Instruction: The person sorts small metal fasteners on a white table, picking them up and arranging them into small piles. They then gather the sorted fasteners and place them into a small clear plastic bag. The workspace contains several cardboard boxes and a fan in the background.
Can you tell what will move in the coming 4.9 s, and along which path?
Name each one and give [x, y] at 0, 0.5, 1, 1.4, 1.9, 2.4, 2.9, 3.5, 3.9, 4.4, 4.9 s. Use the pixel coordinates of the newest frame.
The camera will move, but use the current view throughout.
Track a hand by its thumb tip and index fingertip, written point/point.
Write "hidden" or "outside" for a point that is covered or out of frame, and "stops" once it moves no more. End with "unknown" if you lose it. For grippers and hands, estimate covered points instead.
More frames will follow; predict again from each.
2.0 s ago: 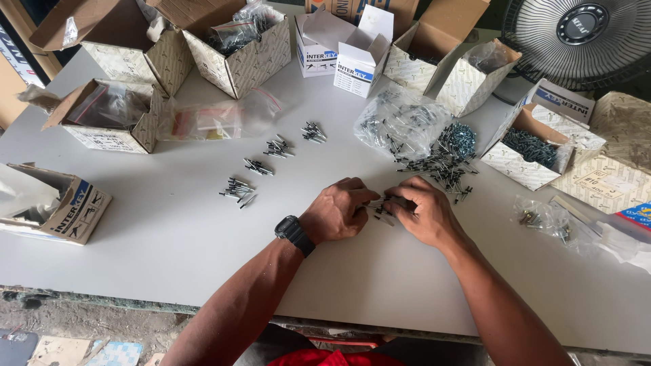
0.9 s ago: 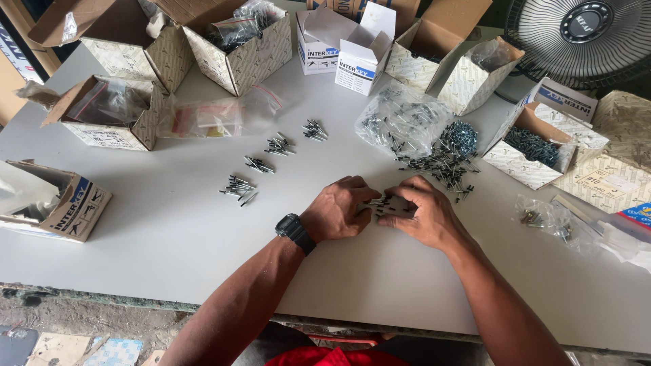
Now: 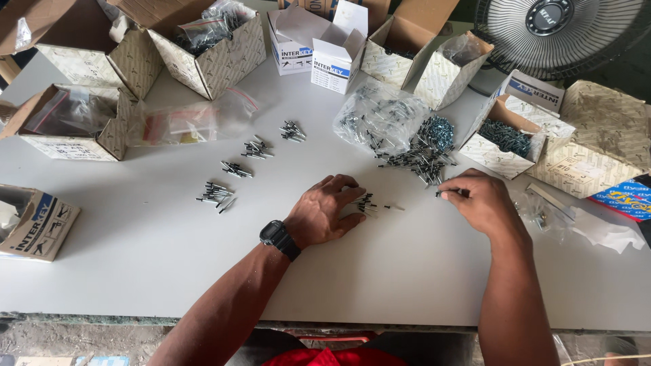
bunch of black-headed metal rivets: [366, 204] [365, 203] [365, 203] [369, 198] [363, 199] [349, 198] [253, 233] [224, 224] stops
left hand: [362, 217]/[365, 193] [360, 215]/[363, 195] [361, 215]/[362, 193] [361, 213]/[361, 188] [357, 208]/[360, 197] [339, 202]/[348, 202] [241, 243]/[245, 245] [203, 247]/[198, 221] [197, 259]/[173, 226] [226, 282]/[170, 210] [234, 273]/[176, 217]
right hand: [446, 195]/[441, 186] [416, 207]/[412, 200] [393, 199]/[390, 192] [373, 200]/[366, 191] [367, 214]/[362, 200] [348, 207]/[344, 197] [252, 241]/[245, 235] [273, 199]/[273, 182] [328, 194]/[328, 175] [319, 202]/[328, 167] [306, 211]/[325, 152]

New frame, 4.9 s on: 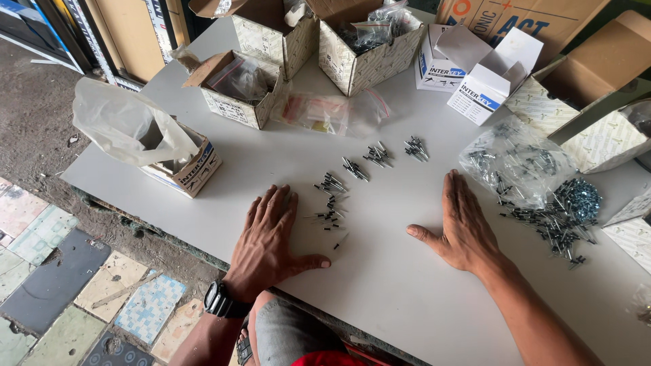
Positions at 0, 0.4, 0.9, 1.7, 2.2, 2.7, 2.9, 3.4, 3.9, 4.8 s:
bunch of black-headed metal rivets: [332, 216] [332, 216] [343, 180] [412, 186] [403, 186] [392, 174] [402, 173] [416, 173] [415, 174] [421, 166]
small clear zip bag: [368, 111] [368, 111] [368, 111] [368, 111] [368, 111] [368, 111] [377, 113] [382, 129] [394, 133] [401, 138]
left hand: [332, 267]/[295, 196] [339, 272]/[296, 190] [343, 204]/[337, 168] [415, 180]/[408, 150] [401, 150]/[397, 128] [378, 129]/[364, 82] [387, 130]/[371, 84] [390, 142]/[380, 125] [400, 144]/[394, 130] [409, 151]/[427, 100]
right hand: [409, 231]/[446, 179] [402, 219]/[444, 161] [359, 224]/[358, 143] [407, 189]/[411, 140] [381, 211]/[400, 155] [383, 177]/[381, 163] [397, 169]/[393, 166] [413, 165]/[418, 147] [407, 142]/[413, 117] [412, 139]/[412, 137]

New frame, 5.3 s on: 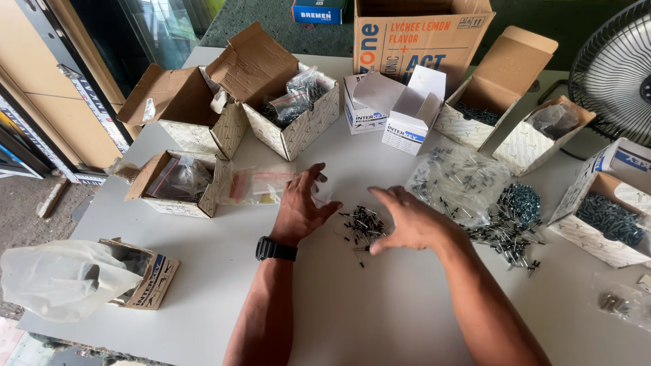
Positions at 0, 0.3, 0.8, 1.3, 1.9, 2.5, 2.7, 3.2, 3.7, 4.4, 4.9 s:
bunch of black-headed metal rivets: [364, 225] [359, 226] [363, 231] [372, 223] [362, 222] [355, 227] [354, 227] [359, 242] [363, 235] [345, 224] [351, 230]
small clear zip bag: [321, 189] [316, 199] [327, 199] [336, 202] [341, 206] [341, 209] [341, 210] [339, 207] [326, 200] [325, 196] [331, 198]
left hand: [341, 205]/[322, 166] [336, 216]/[320, 181] [348, 218]/[336, 184] [350, 220]/[342, 186] [358, 224]/[350, 189] [357, 222]/[351, 189] [356, 223]/[349, 191] [354, 220]/[346, 194] [345, 215]/[340, 185] [350, 203]/[330, 172] [350, 207]/[332, 172]
right hand: [371, 253]/[373, 189] [344, 261]/[339, 215] [359, 228]/[353, 218] [368, 211]/[367, 200] [353, 205]/[347, 186] [347, 202]/[344, 176] [360, 207]/[343, 177] [352, 208]/[336, 183] [351, 252]/[381, 199] [339, 228]/[335, 224] [349, 243]/[344, 235]

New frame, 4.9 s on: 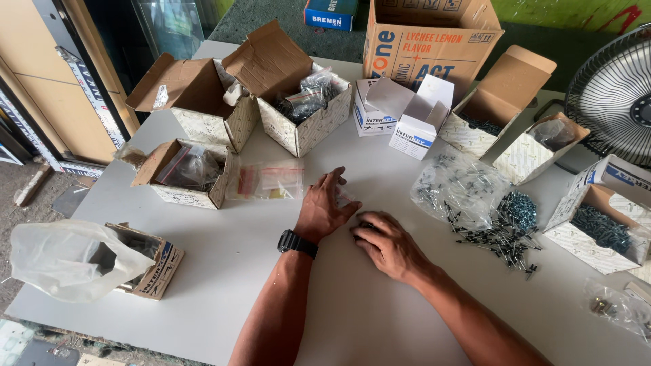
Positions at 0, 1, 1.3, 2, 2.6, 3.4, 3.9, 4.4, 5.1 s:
bunch of black-headed metal rivets: [360, 228] [377, 225] [373, 222] [366, 223] [357, 216] [359, 228] [359, 236] [365, 228] [360, 214]
small clear zip bag: [342, 195] [350, 205] [353, 207] [349, 205] [317, 184] [325, 186] [345, 197] [349, 205] [352, 204]
left hand: [359, 205]/[343, 170] [362, 220]/[359, 188] [365, 221]/[362, 191] [362, 219]/[360, 190] [332, 190]/[325, 166] [344, 192]/[330, 165] [359, 209]/[351, 182] [362, 216]/[357, 190] [364, 220]/[353, 194]
right hand: [358, 240]/[352, 232] [386, 216]/[378, 211] [370, 204]/[362, 195] [363, 194]/[366, 186] [333, 222]/[375, 176] [348, 222]/[343, 218] [382, 261]/[357, 247] [373, 228]/[367, 222] [365, 196]/[358, 184]

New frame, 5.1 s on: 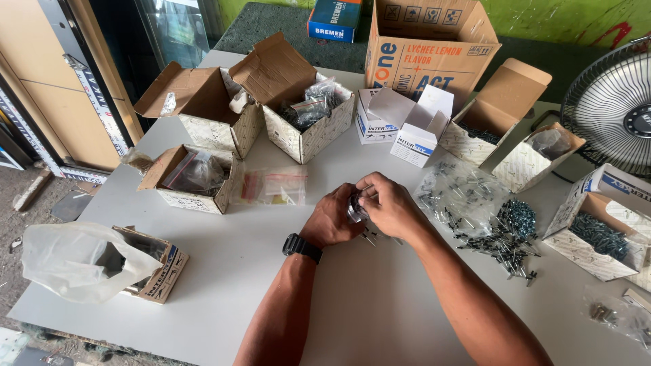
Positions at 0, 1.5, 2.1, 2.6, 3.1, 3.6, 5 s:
bunch of black-headed metal rivets: [364, 219] hidden [386, 218] [390, 253] [395, 257] hidden hidden
small clear zip bag: [356, 208] [326, 197] [357, 208] [355, 207] [354, 207] [360, 209] [337, 196]
left hand: [367, 224]/[356, 199] [346, 196]/[335, 170] [369, 221]/[364, 193] [368, 220]/[362, 193] [361, 220]/[362, 193] [369, 224]/[365, 197] [353, 191]/[344, 174]
right hand: [369, 200]/[362, 189] [380, 238]/[378, 238] [383, 204]/[381, 197] [390, 207]/[379, 195] [413, 273]/[394, 259] [392, 244]/[392, 234] [400, 297]/[406, 256]

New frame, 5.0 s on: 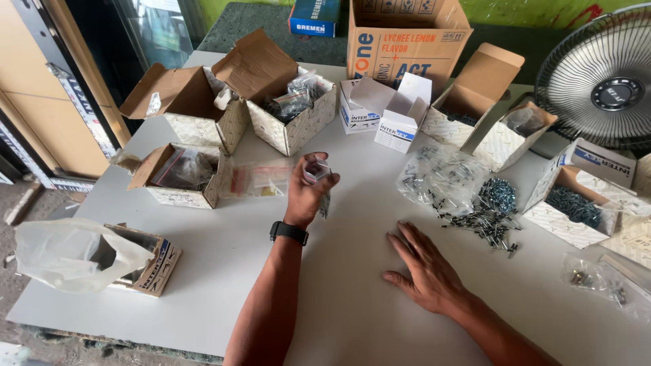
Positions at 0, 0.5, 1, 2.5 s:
small clear zip bag: [319, 181] [330, 156] [342, 160] [335, 169]
left hand: [335, 176]/[326, 161] [342, 150]/[328, 139] [338, 163]/[314, 138] [359, 220]/[354, 200]
right hand: [386, 275]/[390, 236] [382, 273]/[389, 232] [382, 273]/[389, 233] [436, 233]/[473, 200]

